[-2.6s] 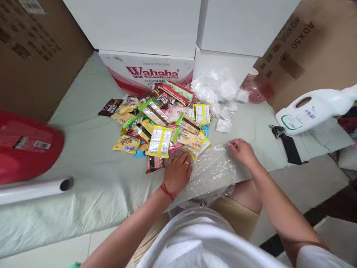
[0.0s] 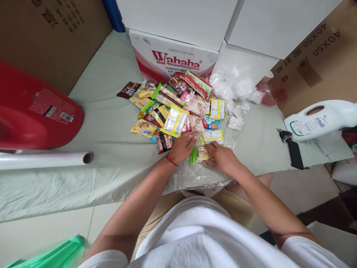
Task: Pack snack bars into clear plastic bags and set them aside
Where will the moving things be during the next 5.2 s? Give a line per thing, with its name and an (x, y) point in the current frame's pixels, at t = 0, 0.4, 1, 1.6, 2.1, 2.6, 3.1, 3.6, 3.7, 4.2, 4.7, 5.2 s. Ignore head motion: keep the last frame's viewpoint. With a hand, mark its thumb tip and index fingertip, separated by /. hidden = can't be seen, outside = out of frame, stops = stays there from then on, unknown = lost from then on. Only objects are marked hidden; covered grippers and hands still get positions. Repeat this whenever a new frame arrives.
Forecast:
green-edged beige snack bars: (201, 154) (212, 159) (212, 159) (212, 159) (212, 159) (213, 161) (212, 159) (208, 161) (207, 161) (208, 162) (212, 157) (210, 159)
clear plastic bag: (198, 173) (208, 168) (204, 168) (204, 163) (204, 159) (205, 160) (207, 160) (211, 162) (210, 162) (209, 161) (219, 157) (216, 159)
left hand: (197, 137)/(200, 136) (193, 138)/(194, 140) (192, 195)/(198, 182) (181, 157)/(180, 158) (209, 178)/(220, 172) (209, 169)/(213, 163) (204, 172)/(212, 169) (185, 165)/(196, 165) (176, 175)/(181, 183) (187, 166)/(184, 157) (207, 161)/(206, 161) (207, 169)/(211, 157)
right hand: (206, 162)/(204, 148) (217, 186)/(215, 168) (227, 183)/(220, 182) (232, 159)/(229, 160) (229, 151)/(226, 151) (209, 141)/(208, 141) (218, 174)/(210, 177) (217, 174)/(210, 176) (218, 176)/(213, 178) (217, 171)/(209, 166) (214, 174)/(203, 165) (230, 156)/(232, 160)

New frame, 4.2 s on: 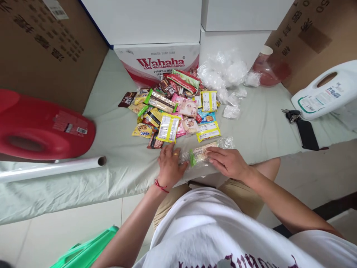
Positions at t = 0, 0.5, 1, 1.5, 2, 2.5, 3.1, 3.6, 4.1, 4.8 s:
green-edged beige snack bars: (203, 153) (209, 148) (207, 150) (201, 149) (206, 148) (208, 143) (226, 147) (286, 55) (265, 74) (265, 74)
clear plastic bag: (208, 153) (217, 148) (215, 150) (203, 149) (206, 148) (208, 143) (226, 148) (286, 55) (265, 74) (265, 74)
clear plastic bag: (231, 112) (231, 112) (231, 112) (231, 112) (231, 112) (231, 112) (231, 112) (231, 112) (231, 112) (228, 134)
left hand: (186, 160)/(181, 151) (201, 153)/(202, 152) (204, 161)/(207, 148) (204, 161)/(206, 157) (212, 171)/(214, 151) (201, 148)/(207, 140) (223, 145)/(225, 143) (226, 147)/(229, 148) (225, 143)/(229, 148) (229, 136)/(224, 129)
right hand: (211, 161)/(205, 157) (212, 165)/(200, 157) (227, 145)/(230, 149) (207, 146)/(205, 150) (208, 168)/(202, 154) (230, 157)/(225, 158) (231, 145)/(228, 144) (280, 55)/(286, 56) (271, 68)/(267, 68) (232, 132)/(234, 136)

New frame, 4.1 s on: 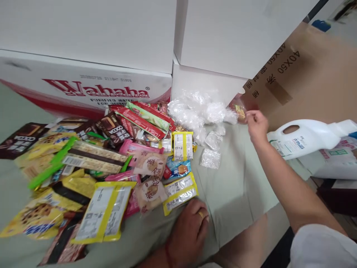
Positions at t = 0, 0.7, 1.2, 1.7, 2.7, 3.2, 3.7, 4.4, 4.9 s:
clear plastic bag: (210, 159) (209, 199) (206, 220) (198, 224) (187, 242) (188, 240) (195, 247) (202, 227) (204, 246)
left hand: (205, 217)/(210, 225) (212, 214)/(203, 192) (198, 232)/(192, 233) (178, 242)/(174, 243) (166, 249)/(162, 250) (169, 243)/(167, 241) (174, 247)/(167, 241) (153, 226)/(150, 232) (146, 221)/(144, 231)
right hand: (250, 115)/(245, 112) (216, 212)/(218, 212) (219, 248)/(220, 240) (225, 234)/(225, 223) outside/(200, 257) (210, 247)/(207, 237) (244, 240)/(240, 232) (258, 215)/(256, 207) outside

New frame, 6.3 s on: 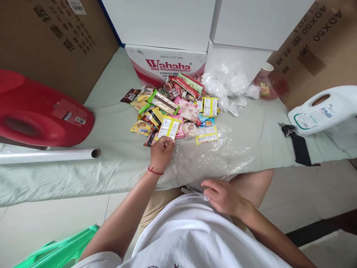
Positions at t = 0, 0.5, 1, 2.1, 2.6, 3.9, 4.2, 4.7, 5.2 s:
clear plastic bag: (211, 160) (212, 163) (206, 167) (205, 165) (201, 162) (203, 165) (194, 171) (185, 171) (196, 167)
yellow and white snack packet: (207, 135) (207, 135) (207, 135) (207, 135) (229, 129) (185, 161) stops
yellow and white snack packet: (169, 128) (169, 128) (169, 128) (169, 128) (169, 128) (166, 128) (183, 143) (187, 155) (187, 155)
left hand: (174, 140)/(172, 144) (186, 155)/(192, 151) (187, 147)/(188, 150) (191, 162)/(195, 150) (186, 153)/(188, 142) (183, 146)/(187, 139) (178, 142)/(185, 140) (166, 138)/(173, 135) (170, 142)/(174, 136)
right hand: (210, 194)/(206, 197) (200, 193)/(197, 195) (187, 204)/(186, 203) (220, 140)/(212, 132) (232, 137)/(232, 124) (175, 126)/(163, 123) (186, 154)/(180, 132) (194, 146)/(193, 134) (202, 141)/(203, 141)

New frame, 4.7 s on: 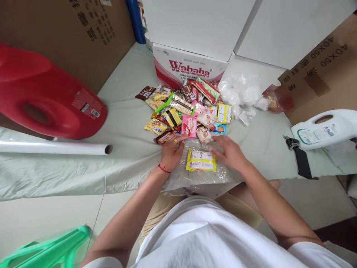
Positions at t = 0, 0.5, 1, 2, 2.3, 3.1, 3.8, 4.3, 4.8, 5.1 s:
clear plastic bag: (201, 175) (208, 172) (207, 172) (210, 170) (211, 171) (186, 168) (199, 164) (198, 161) (209, 161) (213, 161)
yellow and white snack packet: (201, 166) (201, 166) (201, 166) (206, 165) (206, 165) (201, 166) (200, 165) (194, 163) (207, 163) (204, 162)
yellow and white snack packet: (201, 158) (201, 158) (201, 158) (203, 159) (204, 159) (202, 160) (200, 158) (194, 159) (207, 159) (204, 158)
left hand: (184, 140)/(190, 138) (185, 144)/(187, 138) (186, 152)/(186, 155) (205, 170)/(206, 167) (205, 169)/(204, 171) (184, 187)/(176, 155) (178, 155)/(170, 147) (174, 155)/(172, 155) (205, 159)/(207, 155) (205, 166)/(209, 154)
right hand: (210, 150)/(209, 138) (215, 146)/(215, 147) (227, 151)/(226, 154) (218, 186)/(209, 185) (222, 185)/(216, 185) (212, 154)/(213, 159) (217, 153)/(212, 150) (200, 164)/(193, 160) (218, 159)/(211, 154) (221, 162)/(223, 155)

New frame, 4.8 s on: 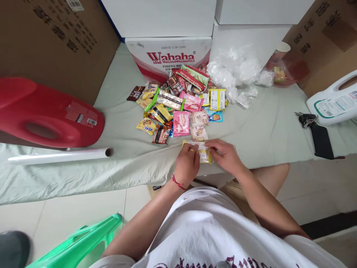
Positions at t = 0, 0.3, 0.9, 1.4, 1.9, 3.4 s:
clear plastic bag: (202, 153) (209, 152) (196, 152) (186, 153) (193, 151) (281, 64)
yellow and white snack packet: (201, 155) (199, 154) (196, 153) (191, 154) (197, 152) (281, 65)
yellow and white snack packet: (200, 151) (198, 150) (195, 150) (191, 151) (196, 149) (281, 65)
left hand: (198, 151)/(201, 146) (200, 158)/(203, 146) (201, 159)/(204, 153) (179, 161)/(189, 158) (198, 165)/(201, 149) (223, 137)/(223, 145)
right hand: (211, 149)/(203, 145) (218, 152)/(220, 144) (203, 145)/(207, 149) (192, 160)/(192, 148) (218, 168)/(212, 167) (287, 61)/(287, 62)

